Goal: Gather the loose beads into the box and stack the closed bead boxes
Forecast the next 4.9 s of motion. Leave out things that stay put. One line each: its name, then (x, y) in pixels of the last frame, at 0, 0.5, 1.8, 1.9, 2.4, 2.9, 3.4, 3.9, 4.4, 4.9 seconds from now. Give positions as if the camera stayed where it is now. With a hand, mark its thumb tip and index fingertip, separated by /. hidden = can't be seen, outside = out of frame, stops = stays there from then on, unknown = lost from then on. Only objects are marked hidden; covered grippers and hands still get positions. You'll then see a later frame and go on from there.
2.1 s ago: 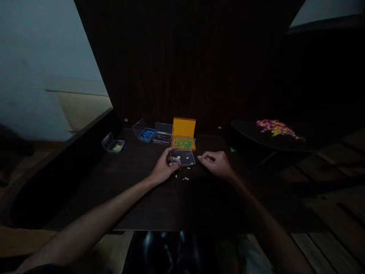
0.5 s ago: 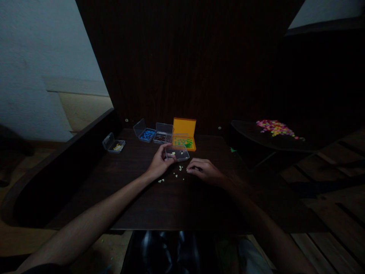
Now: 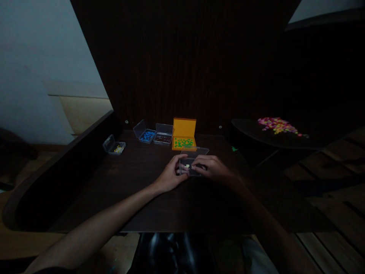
clear hinged plastic box with pale beads: (192, 164) (192, 165) (191, 163) (191, 163) (191, 164) (192, 164) (181, 155) (174, 150) stops
left hand: (190, 176)/(187, 157) (191, 176)/(187, 157) (190, 174)/(187, 157) (190, 174)/(186, 156) (190, 175)/(187, 157) (190, 175)/(187, 157) (180, 163)/(175, 147) (172, 155)/(167, 143) stops
right hand: (194, 168)/(191, 168) (197, 165)/(190, 163) (195, 166)/(193, 166) (195, 167)/(193, 167) (194, 166)/(192, 166) (194, 166)/(192, 165) (199, 161)/(196, 163) (190, 172)/(189, 172) (185, 173)/(182, 171) (182, 170)/(182, 170)

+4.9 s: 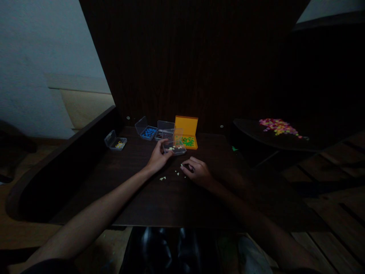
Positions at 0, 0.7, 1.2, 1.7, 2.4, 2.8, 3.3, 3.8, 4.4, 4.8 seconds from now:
right hand: (182, 167)/(182, 167) (182, 169)/(180, 168) (183, 168)/(180, 168) (181, 170)/(180, 169) (182, 169)/(181, 168) (182, 167)/(181, 167) (164, 183)/(161, 178) (163, 181)/(164, 180) (166, 181)/(164, 174) (164, 178)/(163, 178)

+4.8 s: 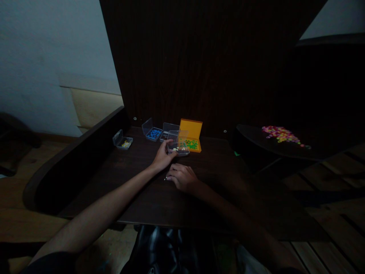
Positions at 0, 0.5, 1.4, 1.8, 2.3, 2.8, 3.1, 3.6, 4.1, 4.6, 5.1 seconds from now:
clear hinged plastic box with pale beads: (178, 149) (182, 153) (186, 156) (185, 155) (181, 152) (181, 153) stops
small pale bead: (165, 180) (165, 180) (165, 180) (165, 180) (165, 180) (167, 174) (177, 163) hidden hidden hidden hidden
left hand: (176, 153)/(173, 141) (180, 158)/(178, 144) (184, 162)/(182, 147) (183, 161)/(180, 146) (179, 157)/(176, 144) (179, 157)/(176, 144) (182, 157)/(178, 145) stops
right hand: (168, 179)/(167, 179) (190, 154)/(188, 155) (196, 153)/(192, 152) (195, 154)/(192, 154) (166, 183)/(166, 181) (167, 175)/(168, 177) (179, 163)/(177, 166) (186, 159)/(183, 159) (185, 159)/(184, 158) (188, 158)/(186, 158) (188, 156)/(188, 157)

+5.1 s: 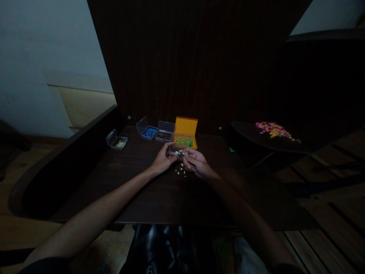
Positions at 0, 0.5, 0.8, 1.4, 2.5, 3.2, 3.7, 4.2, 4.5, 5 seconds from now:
left hand: (178, 158)/(176, 144) (178, 159)/(176, 145) (179, 158)/(176, 145) (178, 159)/(177, 145) (180, 159)/(177, 145) (179, 160)/(177, 146) (183, 163)/(180, 148) (183, 164)/(181, 149) (183, 164)/(181, 149) (180, 160)/(178, 146)
right hand: (184, 154)/(184, 155) (185, 156)/(184, 157) (186, 157)/(185, 157) (188, 158)/(187, 153) (188, 158)/(186, 154) (190, 154)/(189, 151) (189, 156)/(187, 156) (188, 160)/(185, 159) (187, 160)/(186, 160) (191, 163)/(189, 163)

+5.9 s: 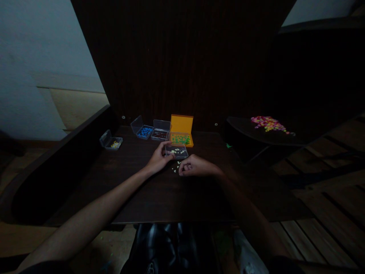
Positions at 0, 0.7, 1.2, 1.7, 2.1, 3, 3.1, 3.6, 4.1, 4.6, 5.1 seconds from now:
right hand: (181, 176)/(180, 176) (186, 150)/(187, 150) (184, 156)/(184, 157) (187, 154)/(184, 154) (188, 155)/(184, 154) (182, 165)/(182, 164) (184, 157)/(184, 157) (190, 156)/(187, 157) (188, 155)/(186, 157) (180, 169)/(176, 165) (181, 165)/(180, 165)

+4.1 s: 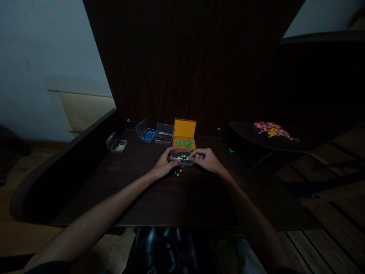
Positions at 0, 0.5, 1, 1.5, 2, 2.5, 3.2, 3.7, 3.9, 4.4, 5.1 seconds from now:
clear hinged plastic box with pale beads: (182, 158) (177, 152) (178, 153) (182, 157) (180, 155) (175, 151) (181, 156) (182, 156) (180, 154) (178, 153) (177, 152)
left hand: (179, 163)/(178, 150) (175, 157)/(171, 144) (176, 158)/(172, 145) (180, 164)/(178, 150) (179, 161)/(175, 147) (174, 157)/(170, 144) (181, 163)/(177, 148) (181, 163)/(178, 149) (178, 161)/(175, 146) (176, 159)/(173, 145) (176, 158)/(172, 145)
right hand: (191, 159)/(189, 160) (182, 172)/(179, 169) (184, 169)/(183, 169) (190, 161)/(190, 162) (192, 156)/(192, 158) (182, 168)/(181, 165) (186, 158)/(185, 159) (188, 155)/(187, 157) (187, 165)/(186, 166) (185, 169)/(181, 168) (186, 166)/(183, 166)

